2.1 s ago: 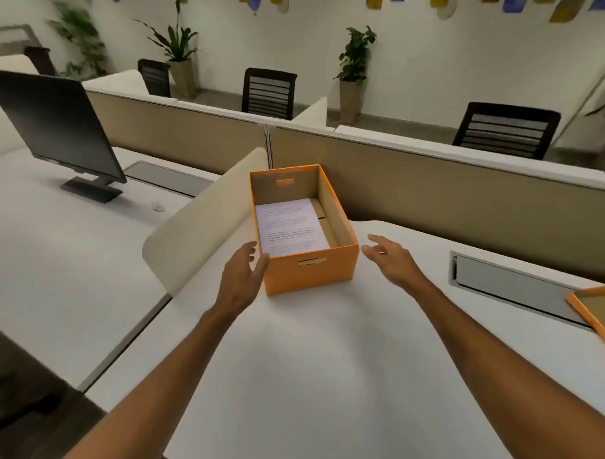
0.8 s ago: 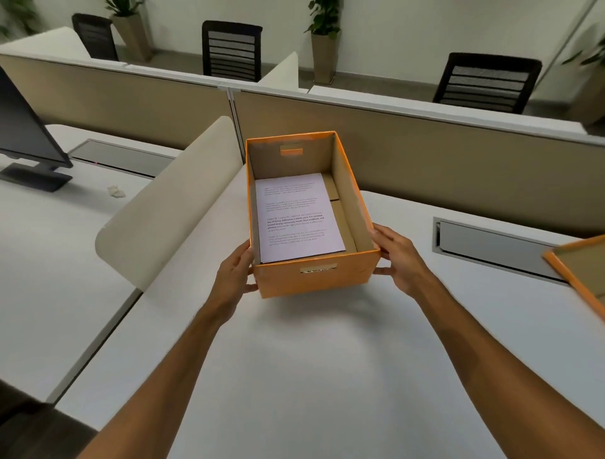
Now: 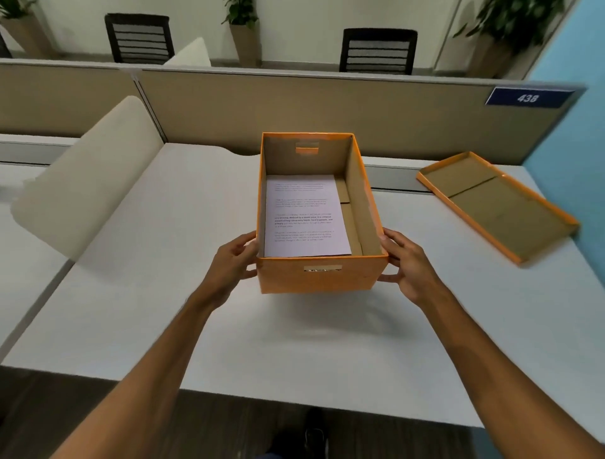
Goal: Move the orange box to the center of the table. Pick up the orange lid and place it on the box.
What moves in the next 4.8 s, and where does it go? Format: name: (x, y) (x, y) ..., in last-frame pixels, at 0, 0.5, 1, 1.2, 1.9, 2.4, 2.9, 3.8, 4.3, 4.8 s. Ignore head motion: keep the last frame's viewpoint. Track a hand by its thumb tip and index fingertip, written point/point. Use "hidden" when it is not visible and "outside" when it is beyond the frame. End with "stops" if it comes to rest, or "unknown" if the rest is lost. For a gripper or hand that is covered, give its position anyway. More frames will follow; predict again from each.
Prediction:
orange cardboard box: (318, 214) (344, 262) (349, 276) (347, 276) (321, 263) stops
orange box lid: (496, 205) (496, 205) (496, 205) (496, 205) (496, 205) (496, 205) (496, 205) (483, 201) (493, 187) (491, 166)
left hand: (260, 237)/(264, 228) (277, 300)/(283, 285) (280, 326)/(282, 308) (282, 324)/(284, 307) (371, 302)/(356, 263) (494, 263)/(474, 231) (527, 251)/(501, 236) (517, 229)/(513, 228) (539, 206)/(526, 207) (594, 183)/(565, 186)
right hand: (382, 234)/(376, 228) (411, 312)/(406, 300) (419, 340)/(414, 324) (419, 338)/(413, 326) (463, 329)/(465, 315) (544, 281)/(541, 272) (553, 265)/(552, 255) (547, 250)/(542, 246) (542, 232)/(558, 217) (583, 211)/(594, 199)

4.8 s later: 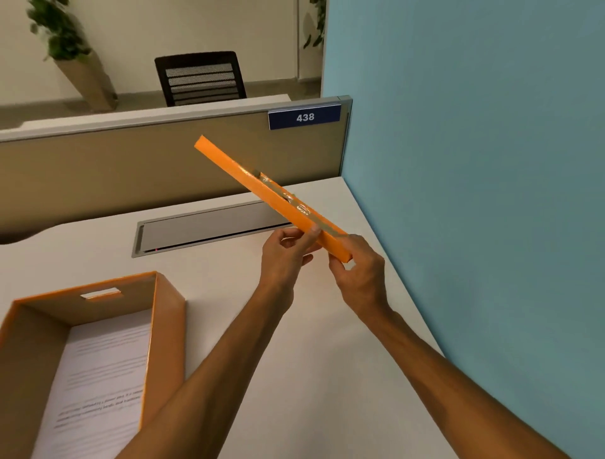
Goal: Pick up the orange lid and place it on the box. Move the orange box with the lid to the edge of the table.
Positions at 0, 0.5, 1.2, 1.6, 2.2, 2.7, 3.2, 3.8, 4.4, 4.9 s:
orange box lid: (276, 201) (301, 201) (251, 233) (172, 272) (70, 374) (79, 401) (84, 400) (89, 400) (119, 389) (129, 392)
left hand: (317, 226)/(306, 228) (268, 267)/(253, 273) (183, 306)/(178, 299) (27, 377)/(38, 354) outside outside outside outside outside outside
right hand: (324, 254)/(332, 237) (358, 251)/(368, 231) (322, 286)/(323, 284) (221, 353)/(237, 338) outside/(124, 439) outside outside outside/(146, 457) (120, 342)/(150, 318) (143, 320)/(161, 301)

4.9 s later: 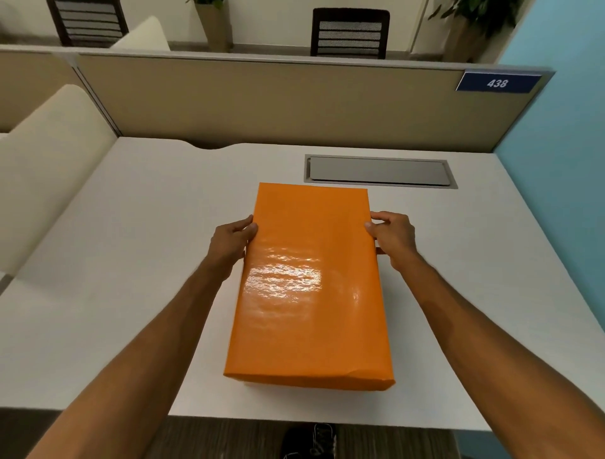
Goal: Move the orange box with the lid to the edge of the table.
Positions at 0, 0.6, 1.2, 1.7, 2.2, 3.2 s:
orange cardboard box: (308, 400) (308, 400) (306, 403) (291, 370) (221, 322) (77, 201)
orange box lid: (312, 281) (311, 282) (311, 282) (286, 251) (219, 216) (113, 150)
left hand: (254, 223)/(250, 218) (247, 263)/(240, 251) (249, 292)/(242, 274) (222, 268)/(213, 251) (151, 235)/(145, 222) (58, 152)/(63, 147)
right hand: (367, 223)/(373, 213) (381, 266)/(380, 262) (371, 297)/(374, 279) (349, 259)/(352, 245) (278, 217)/(286, 207) (147, 152)/(171, 151)

